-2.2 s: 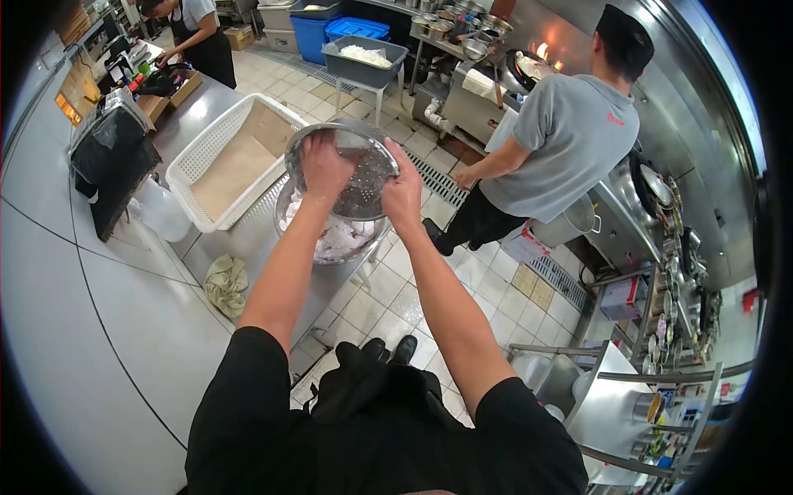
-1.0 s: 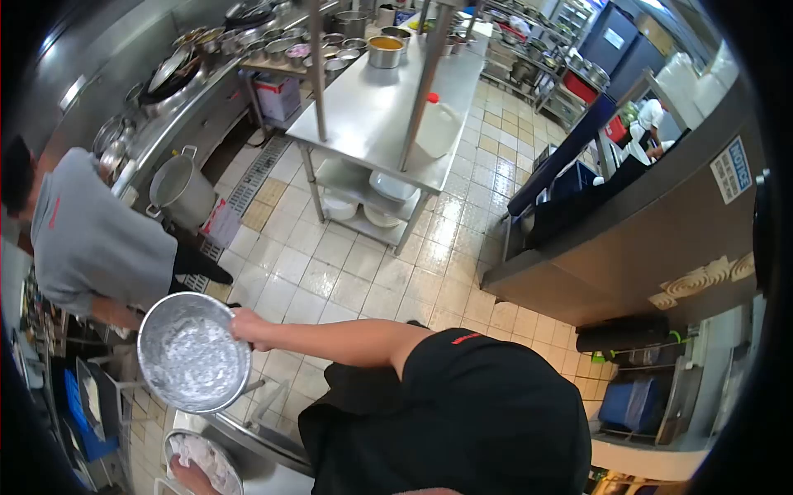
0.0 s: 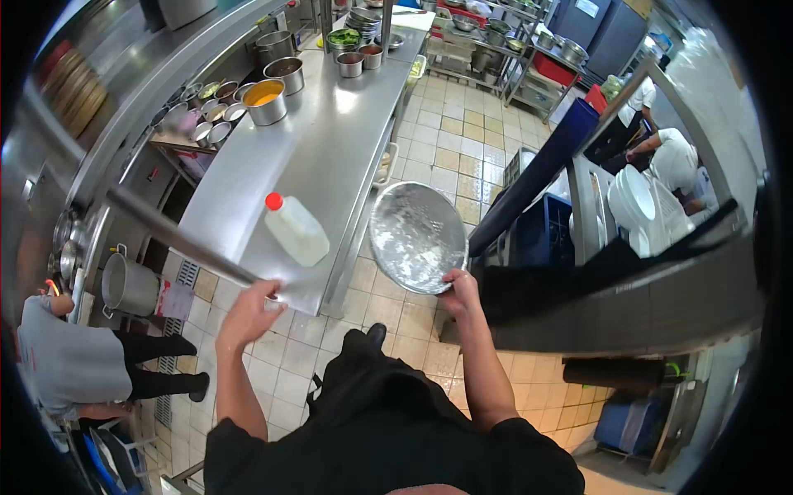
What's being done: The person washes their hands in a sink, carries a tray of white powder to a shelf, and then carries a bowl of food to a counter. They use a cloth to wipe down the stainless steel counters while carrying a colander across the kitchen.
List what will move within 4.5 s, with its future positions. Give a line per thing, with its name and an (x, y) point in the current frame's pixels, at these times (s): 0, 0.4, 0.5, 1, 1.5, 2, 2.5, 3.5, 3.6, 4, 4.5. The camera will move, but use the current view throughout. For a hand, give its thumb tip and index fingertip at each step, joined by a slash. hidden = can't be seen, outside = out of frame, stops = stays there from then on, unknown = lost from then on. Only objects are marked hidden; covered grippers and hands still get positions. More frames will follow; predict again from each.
flour-dusted steel colander: (418, 238) (465, 185) (463, 169) (462, 99) (459, 73) (442, 34) (430, 17) (448, 35) (448, 36) (449, 46) (435, 56)
yellow cloth: hidden hidden hidden hidden (333, 32) hidden hidden (365, 21) (373, 18) (395, 12) outside
steel pot of orange sauce: (265, 101) (265, 101) (265, 101) (265, 101) (270, 93) (276, 88) stops
left hand: (284, 309)/(278, 288) (320, 130)/(316, 123) (314, 120)/(308, 116) (265, 106)/(262, 113) (267, 99)/(266, 101) (322, 84)/(311, 90) (405, 22)/(399, 19) (367, 30)/(361, 30) (373, 27)/(364, 24) (396, 26)/(388, 22) (411, 7)/(405, 5)
right hand: (445, 276)/(443, 269) (480, 214)/(473, 209) (479, 196)/(473, 192) (479, 115)/(472, 116) (473, 83)/(468, 84) (456, 42)/(451, 45) (443, 24)/(439, 26) (463, 35)/(459, 38) (463, 36)/(458, 39) (462, 46)/(459, 48) (451, 57)/(448, 58)

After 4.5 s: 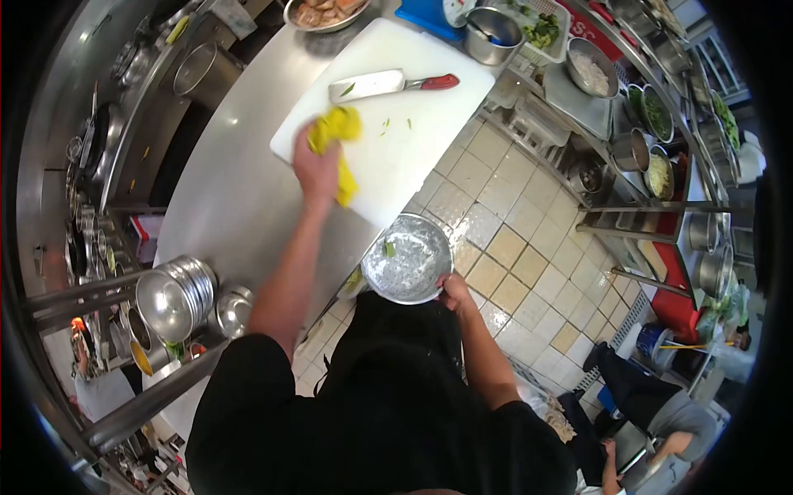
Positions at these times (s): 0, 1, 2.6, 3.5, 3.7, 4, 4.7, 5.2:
flour-dusted steel colander: (406, 259) (465, 228) (373, 345) (331, 406) (329, 404) (334, 409) (383, 362) (365, 338)
yellow cloth: (336, 139) (444, 193) (206, 435) (178, 389) (171, 370) (165, 353) (220, 395) (235, 407)
left hand: (337, 144)/(321, 124) (442, 200)/(448, 174) (207, 430)/(205, 435) (192, 379)/(179, 373) (189, 362)/(174, 350) (191, 345)/(171, 329) (242, 389)/(229, 381) (258, 403)/(250, 396)
right hand: (439, 281)/(436, 273) (485, 251)/(479, 233) (393, 376)/(393, 360) (342, 434)/(340, 422) (340, 434)/(340, 419) (344, 437)/(344, 424) (404, 393)/(403, 378) (392, 365)/(390, 345)

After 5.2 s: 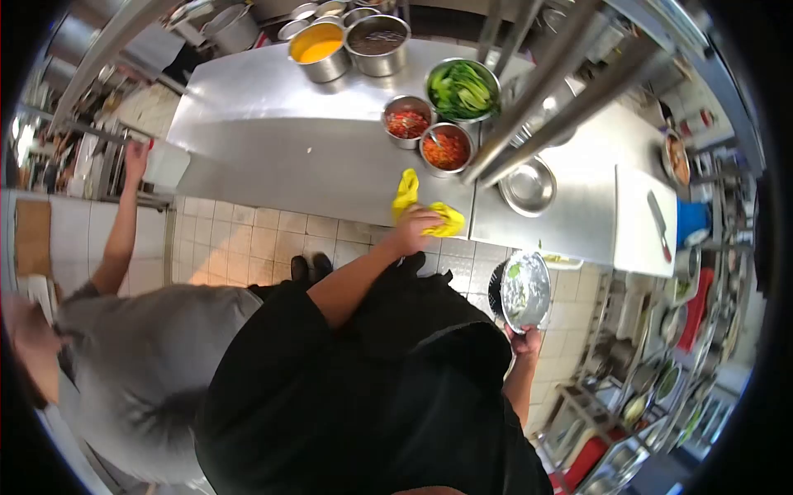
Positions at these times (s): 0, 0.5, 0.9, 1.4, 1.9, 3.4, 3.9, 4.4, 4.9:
flour-dusted steel colander: (523, 291) (530, 300) (501, 283) (493, 272) (476, 283) (435, 298) (429, 306) (441, 286) (433, 289)
yellow cloth: (429, 213) (291, 148) (433, 215) (384, 195) (282, 110) (263, 102) stops
steel pot of dark sauce: (378, 45) (378, 45) (378, 45) (378, 45) (378, 45) (378, 45) (362, 61) (245, 83) (210, 119)
left hand: (429, 234)/(440, 223) (312, 146)/(301, 135) (439, 239)/(449, 230) (384, 203)/(396, 192) (293, 122)/(292, 108) (309, 67)/(312, 73) (335, 63)/(336, 61) (222, 96)/(219, 95) (195, 137)/(196, 137)
right hand: (524, 325)/(525, 312) (532, 335)/(529, 323) (510, 318)/(507, 306) (498, 311)/(496, 297) (461, 311)/(465, 303) (408, 325)/(421, 315) (404, 332)/(417, 322) (417, 319)/(431, 308) (411, 321)/(422, 311)

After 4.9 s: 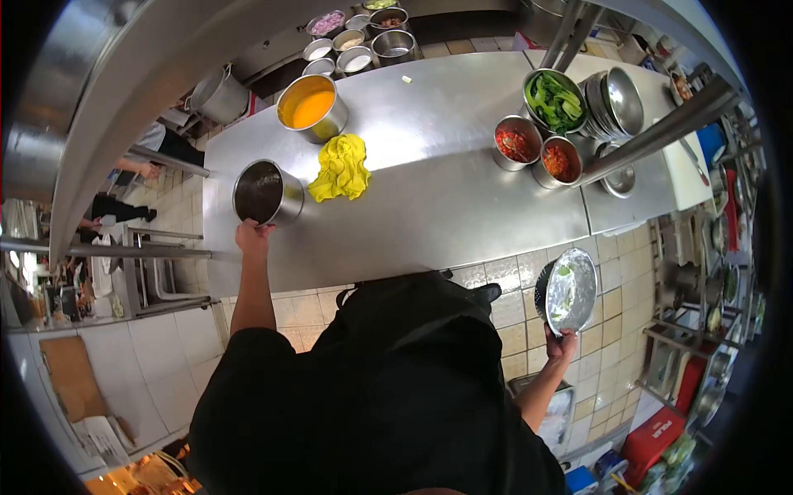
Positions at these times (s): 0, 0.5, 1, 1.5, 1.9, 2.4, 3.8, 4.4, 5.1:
flour-dusted steel colander: (567, 292) (553, 312) (528, 329) (520, 323) (510, 300) (502, 317) (526, 302) (531, 325) (542, 315)
yellow cloth: (339, 168) (369, 156) (398, 94) (443, 71) (471, 121) (528, 247) (468, 207) stops
steel pot of dark sauce: (266, 194) (283, 189) (283, 189) (283, 189) (283, 189) (283, 189) (324, 181) (408, 83) (411, 76)
left hand: (252, 221)/(253, 221) (381, 166)/(363, 145) (394, 85)/(387, 82) (445, 71)/(459, 63) (466, 136)/(483, 133) (545, 278)/(549, 285) (301, 204)/(298, 200) (390, 92)/(388, 89) (292, 109)/(295, 113)
right hand: (563, 329)/(563, 316) (547, 349)/(546, 338) (522, 363)/(525, 358) (517, 355)/(521, 347) (512, 334)/(514, 328) (508, 338)/(509, 325) (527, 339)/(528, 324) (521, 363)/(525, 349) (531, 354)/(533, 338)

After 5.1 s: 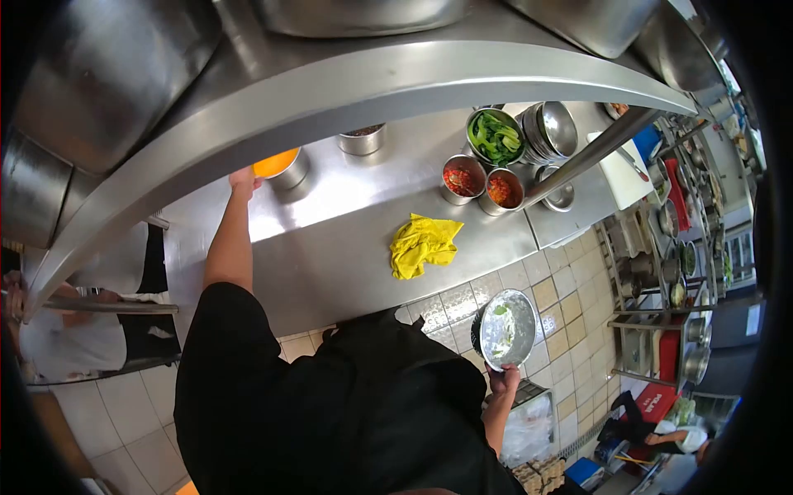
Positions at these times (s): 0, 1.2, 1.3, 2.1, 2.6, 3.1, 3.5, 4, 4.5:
flour-dusted steel colander: (506, 329) (501, 334) (491, 332) (520, 344) (579, 364) (626, 358) (640, 357) (671, 356) (672, 384)
yellow cloth: (423, 244) (283, 212) (211, 241) (466, 263) (565, 237) (640, 222) (630, 201) (642, 214) (642, 214)
steel pot of orange sauce: (280, 166) (305, 141) (305, 141) (305, 141) (305, 141) hidden hidden hidden hidden
left hand: (252, 161)/(254, 165) (285, 228)/(280, 217) (228, 243)/(219, 234) (466, 287)/(473, 265) (558, 253)/(571, 238) (629, 213)/(635, 214) (624, 201)/(624, 185) (669, 273)/(670, 270) (709, 339)/(710, 336)
right hand: (502, 365)/(502, 351) (500, 368)/(501, 353) (492, 363)/(491, 352) (511, 377)/(512, 366) (569, 390)/(566, 383) (616, 378)/(613, 375) (631, 374)/(630, 372) (666, 369)/(664, 367) (669, 391)/(666, 391)

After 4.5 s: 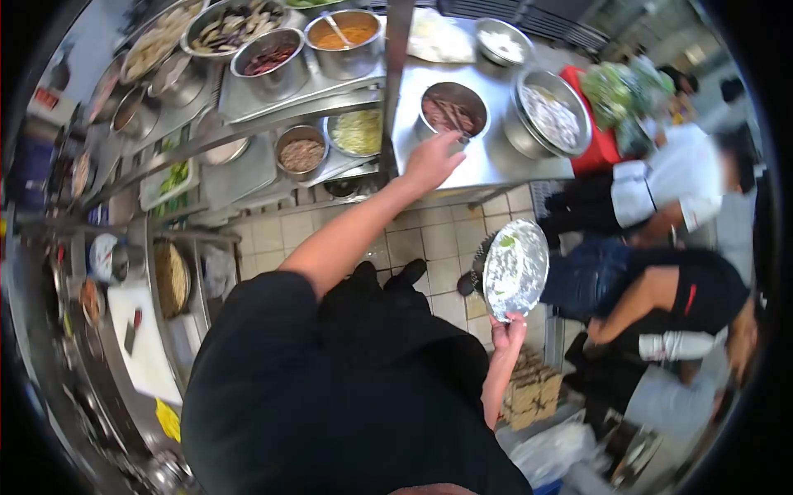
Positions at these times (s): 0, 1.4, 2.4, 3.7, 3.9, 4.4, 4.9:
flour-dusted steel colander: (513, 270) (588, 204) (598, 110) outside outside outside outside
left hand: (463, 155)/(458, 135) (530, 86)/(519, 77) (567, 86)/(557, 70) outside outside outside outside
right hand: (509, 314)/(511, 298) (590, 228)/(586, 224) (611, 127)/(604, 122) outside/(505, 1) outside outside outside

